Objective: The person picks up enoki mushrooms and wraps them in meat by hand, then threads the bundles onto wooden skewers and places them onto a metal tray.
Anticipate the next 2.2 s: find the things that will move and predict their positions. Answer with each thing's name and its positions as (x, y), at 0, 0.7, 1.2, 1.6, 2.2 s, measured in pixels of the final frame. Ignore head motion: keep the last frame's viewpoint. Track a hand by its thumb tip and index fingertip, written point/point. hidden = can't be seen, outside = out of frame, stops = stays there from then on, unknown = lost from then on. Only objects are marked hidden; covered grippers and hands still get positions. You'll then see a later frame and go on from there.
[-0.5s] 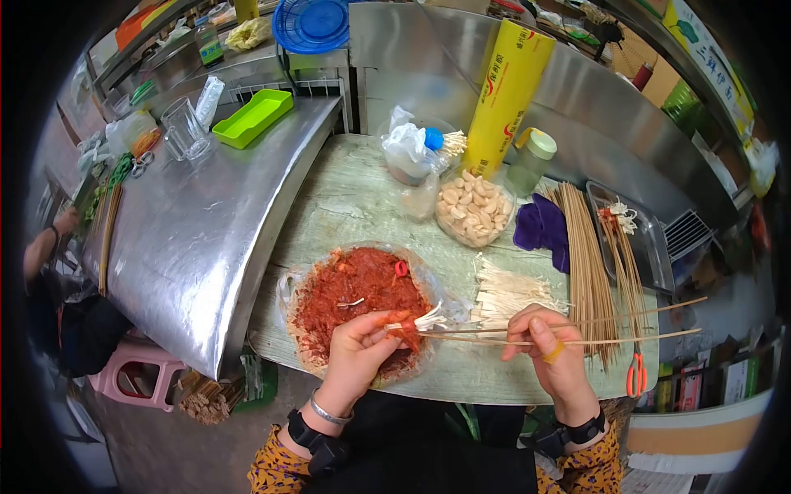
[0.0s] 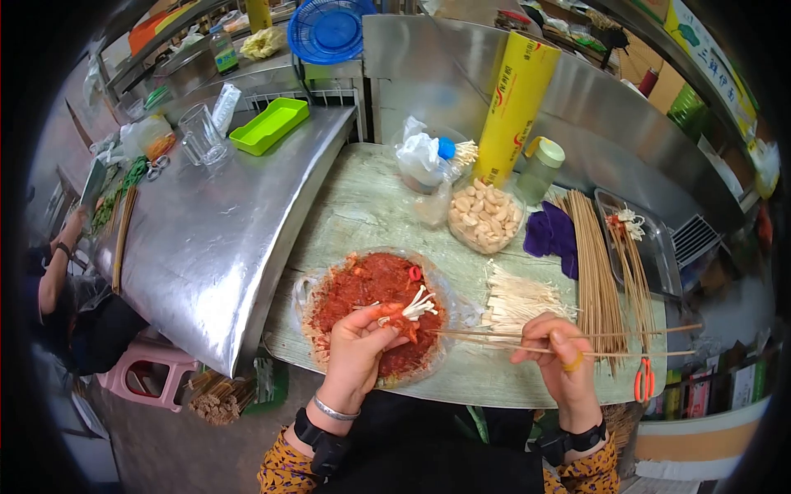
meat-wrapped enoki mushroom bundle: (408, 314) (413, 314) (400, 301) (395, 297) (449, 278)
pair of wooden skewers: (566, 343) (540, 357) (525, 376) (491, 402) (561, 353)
left hand: (397, 329)/(401, 307) (398, 328)/(404, 308) (393, 324)/(395, 301) (387, 322)/(385, 297) (371, 322)/(365, 285)
right hand: (556, 331)/(530, 337) (531, 342)/(508, 340) (506, 358)/(487, 353) (465, 381)/(447, 367) (568, 359)/(552, 350)

